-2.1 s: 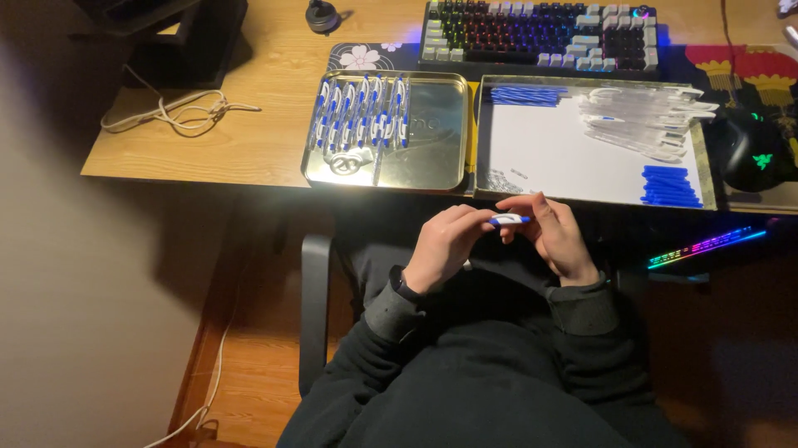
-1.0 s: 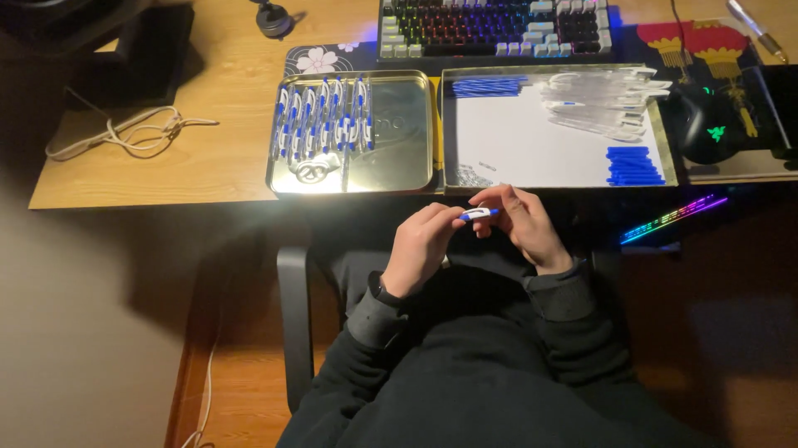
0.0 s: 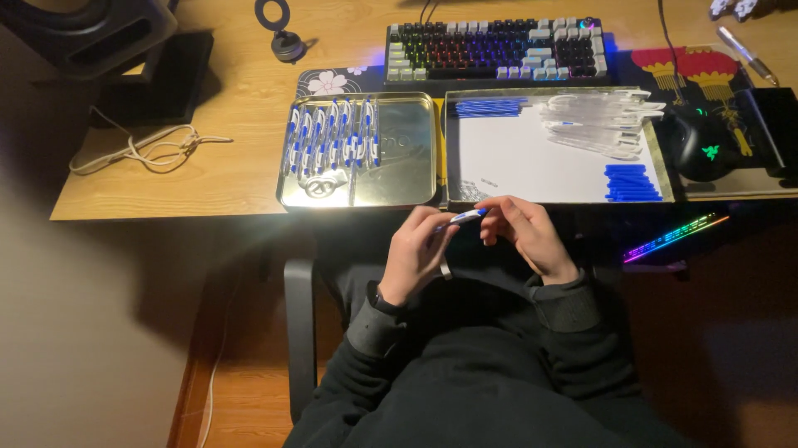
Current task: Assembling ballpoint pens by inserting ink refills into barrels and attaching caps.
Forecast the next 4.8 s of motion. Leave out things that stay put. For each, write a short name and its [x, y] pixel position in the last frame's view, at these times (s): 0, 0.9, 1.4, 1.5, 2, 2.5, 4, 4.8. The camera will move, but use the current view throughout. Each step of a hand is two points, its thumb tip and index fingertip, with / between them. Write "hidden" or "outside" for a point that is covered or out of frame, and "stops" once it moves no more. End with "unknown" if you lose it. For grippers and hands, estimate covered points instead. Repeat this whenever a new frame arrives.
assembled clear pen with white clip and blue button: [454, 221] [372, 179] [412, 150] [412, 145] [398, 127] [376, 113] [382, 131] [382, 131]
clear pen barrel with white clip: hidden hidden hidden hidden hidden hidden [557, 145] [430, 229]
left hand: [456, 227]/[458, 218] [379, 188]/[378, 176] [412, 159]/[414, 153] [408, 155]/[411, 150] [394, 138]/[399, 133] [381, 119]/[378, 120] [501, 260]/[508, 257] [425, 211]/[433, 221]
right hand: [503, 200]/[479, 204] [492, 207]/[473, 212] [488, 209]/[471, 211] [489, 209]/[471, 211] [485, 209]/[468, 213] [484, 212]/[467, 213] [555, 152]/[564, 139] [483, 228]/[480, 220]

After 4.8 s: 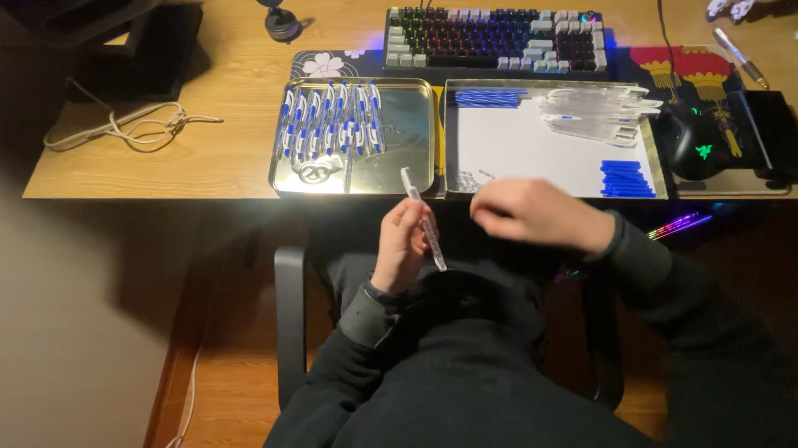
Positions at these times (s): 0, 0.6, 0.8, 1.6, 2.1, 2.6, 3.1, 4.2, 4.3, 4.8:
clear pen barrel with white clip: [424, 219] [425, 221] [427, 220] [450, 216] [451, 215] [456, 225] [450, 213] [450, 214] [450, 214] [445, 210]
thin blue ink refill: hidden hidden hidden hidden hidden hidden hidden [489, 111] [491, 126] [498, 140]
tiny metal spring: hidden hidden hidden [489, 172] [476, 197] [480, 212] hidden hidden hidden hidden
left hand: [420, 201]/[427, 211] [420, 198]/[429, 210] [420, 198]/[431, 210] [463, 222]/[459, 209] [460, 220]/[459, 205] [469, 228]/[469, 213] [461, 221]/[458, 210] [461, 222]/[459, 212] [460, 222]/[458, 212] [452, 217]/[453, 199]
right hand: [477, 219]/[474, 211] [489, 171]/[481, 162] [483, 170]/[479, 166] [494, 174]/[490, 167] [484, 195]/[475, 196] [484, 205]/[483, 209] [468, 152]/[481, 114] [479, 133]/[488, 119] [487, 131]/[494, 132] [498, 144]/[508, 142]

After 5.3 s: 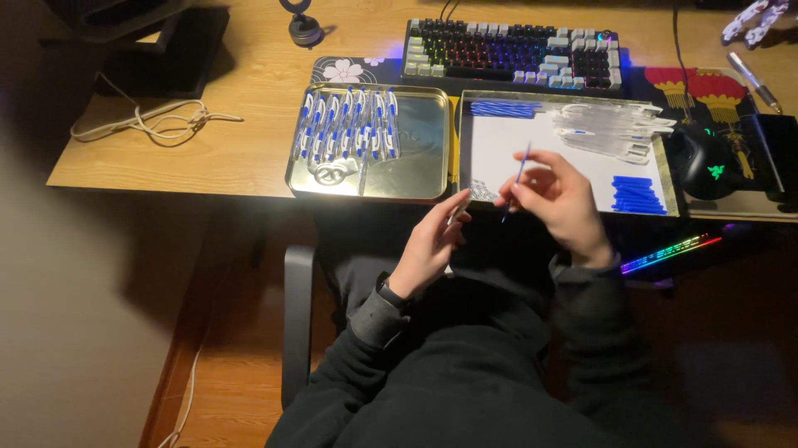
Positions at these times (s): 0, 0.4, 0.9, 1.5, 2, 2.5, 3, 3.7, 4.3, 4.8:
clear pen barrel with white clip: [455, 217] [454, 233] [451, 239] [449, 236] [446, 236] [443, 234] stops
thin blue ink refill: [516, 182] [527, 205] [524, 207] [529, 200] [516, 203] [510, 206] [509, 208] [502, 214] stops
left hand: [461, 222]/[469, 187] [470, 234]/[481, 215] [478, 238]/[482, 225] [478, 235]/[477, 224] [477, 234]/[475, 225] [473, 229]/[471, 224] [474, 229]/[473, 218] stops
right hand: [511, 190]/[514, 149] [529, 200]/[526, 196] [522, 199]/[520, 186] [511, 203]/[503, 198] [506, 205]/[493, 206] [500, 210]/[494, 208] [503, 205]/[491, 210] [497, 211]/[484, 213] [498, 209]/[485, 212] [493, 212]/[482, 214]

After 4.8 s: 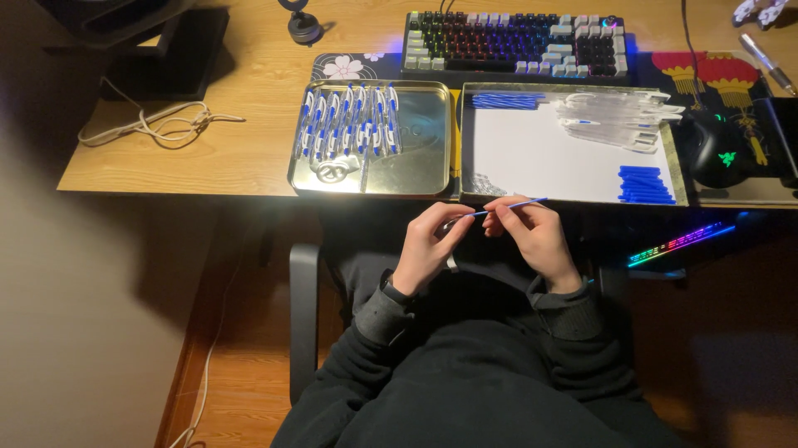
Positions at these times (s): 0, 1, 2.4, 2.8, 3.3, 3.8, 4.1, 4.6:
thin blue ink refill: [504, 209] [511, 205] [500, 211] [499, 211] [497, 209] [494, 208] [494, 208] [486, 215]
right hand: [496, 206]/[485, 209] [506, 202]/[494, 205] [492, 209]/[485, 212] [492, 209]/[484, 209] [501, 201]/[493, 195] [529, 191]/[516, 194] [525, 191]/[523, 184] [498, 209]/[499, 201]

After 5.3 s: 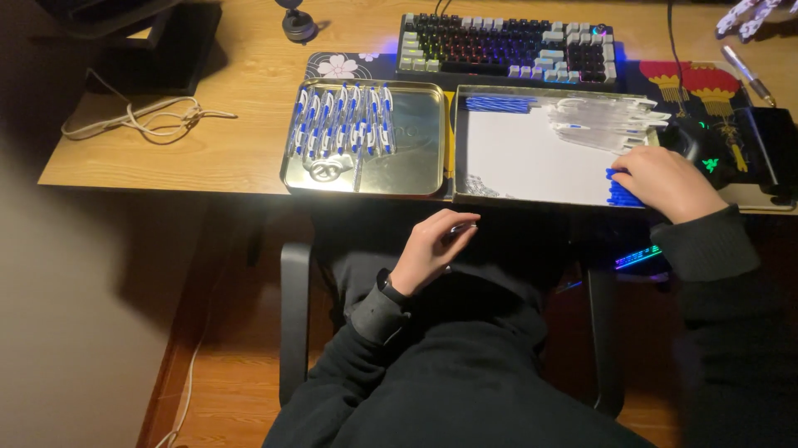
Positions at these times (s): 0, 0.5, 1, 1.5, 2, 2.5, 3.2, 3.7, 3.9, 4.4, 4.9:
blue push-button pen cap: hidden hidden [509, 221] [484, 222] [477, 221] [477, 219] [475, 218] [470, 226] [471, 227] [475, 223] [485, 214]
right hand: [612, 177]/[612, 170] [611, 177]/[610, 173] [516, 212]/[512, 207] [492, 214]/[488, 209] [481, 221]/[477, 213] [484, 218]/[485, 207] [485, 218]/[484, 210] [474, 228]/[472, 224] [474, 231]/[473, 228] [477, 226]/[473, 223] [489, 211]/[483, 206]

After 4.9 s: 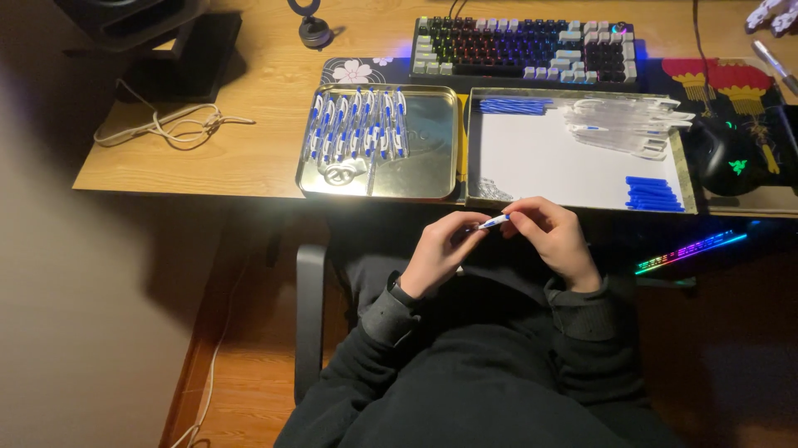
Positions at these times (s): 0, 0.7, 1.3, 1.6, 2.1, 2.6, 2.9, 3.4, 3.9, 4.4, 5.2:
clear pen barrel with white clip: [476, 229] [475, 228] [478, 226] [484, 229] [487, 234] [487, 236] [468, 218] [422, 171] [428, 149] [435, 134] [424, 125]
blue push-button pen cap: [504, 218] [505, 223] [502, 215] [514, 227] [510, 230] [513, 235] [497, 206] [402, 191] hidden hidden hidden
left hand: [486, 233]/[491, 216] [485, 232]/[494, 221] [484, 228]/[493, 218] [488, 233]/[491, 226] [485, 235]/[494, 229] [491, 237]/[496, 233] [469, 220]/[473, 215] [428, 176]/[429, 166] [430, 155]/[431, 148] [429, 147]/[432, 140] [429, 143]/[424, 143]
right hand: [507, 215]/[502, 209] [512, 213]/[493, 219] [517, 204]/[493, 208] [526, 198]/[504, 203] [476, 234]/[481, 197] [481, 241]/[487, 196] [521, 225]/[522, 179] [526, 210]/[526, 181] stops

